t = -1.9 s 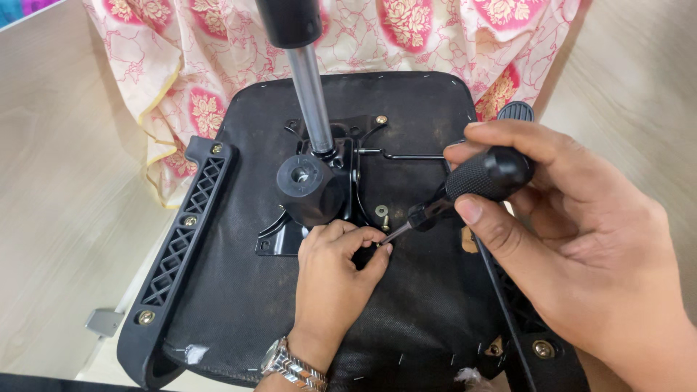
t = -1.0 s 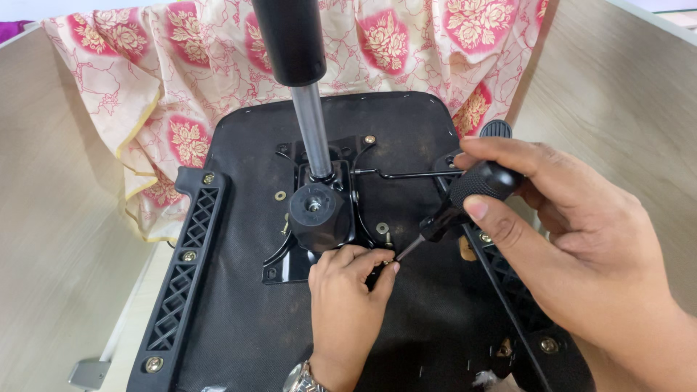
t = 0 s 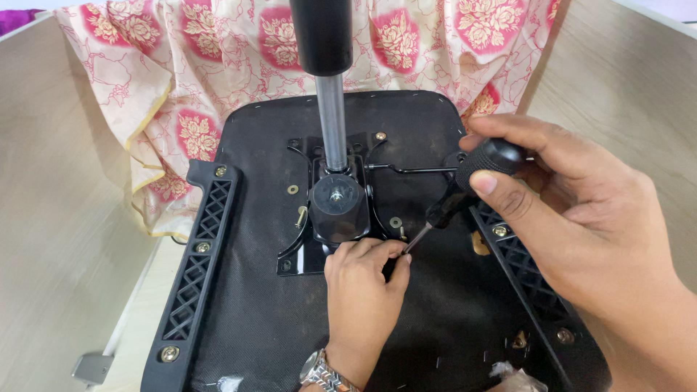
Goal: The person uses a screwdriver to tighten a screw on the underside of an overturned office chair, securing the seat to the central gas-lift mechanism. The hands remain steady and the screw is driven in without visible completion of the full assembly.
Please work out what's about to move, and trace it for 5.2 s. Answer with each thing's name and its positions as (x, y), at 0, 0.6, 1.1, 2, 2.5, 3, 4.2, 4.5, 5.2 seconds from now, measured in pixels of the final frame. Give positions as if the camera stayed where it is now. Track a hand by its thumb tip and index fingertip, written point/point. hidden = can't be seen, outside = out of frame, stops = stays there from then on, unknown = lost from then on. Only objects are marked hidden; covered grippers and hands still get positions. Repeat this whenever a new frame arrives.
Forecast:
black-handled screwdriver: (463, 189) (475, 184) (475, 178) (476, 177) (468, 176) (466, 175) (463, 190) (464, 190) (471, 188)
right hand: (481, 182)/(481, 125) (485, 187)/(480, 128) (492, 181)/(488, 120) (491, 179)/(487, 121) (478, 182)/(467, 120) (481, 193)/(485, 116) (463, 212)/(468, 151) (471, 212)/(471, 145) (488, 204)/(484, 144)

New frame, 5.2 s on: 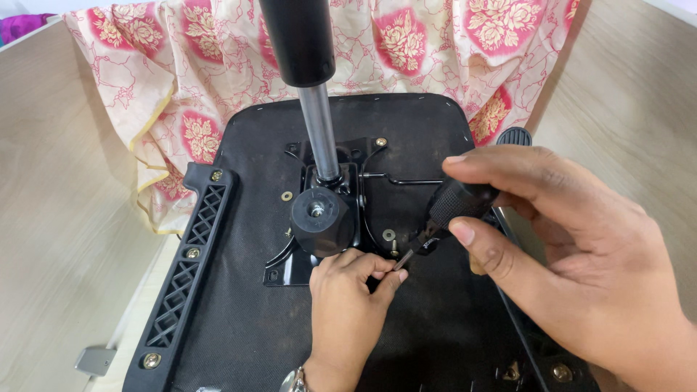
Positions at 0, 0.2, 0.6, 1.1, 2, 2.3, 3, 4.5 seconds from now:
right hand: (464, 232)/(461, 166) (459, 230)/(466, 161) (472, 214)/(478, 137) (443, 241)/(436, 177) (449, 235)/(452, 166) (459, 228)/(453, 169) (464, 231)/(460, 168) (452, 229)/(472, 149)

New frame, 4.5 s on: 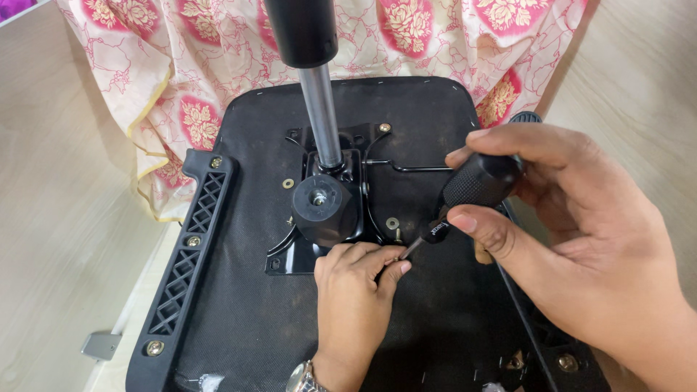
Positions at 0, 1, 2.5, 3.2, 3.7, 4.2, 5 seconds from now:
black-handled screwdriver: (458, 199) (454, 214) (451, 215) (451, 228) (458, 215) (463, 216) (457, 218)
right hand: (457, 219)/(479, 135) (471, 239)/(478, 162) (465, 249)/(469, 166) (451, 269)/(458, 202) (470, 238)/(472, 162) (470, 240)/(476, 170) (456, 240)/(468, 172)

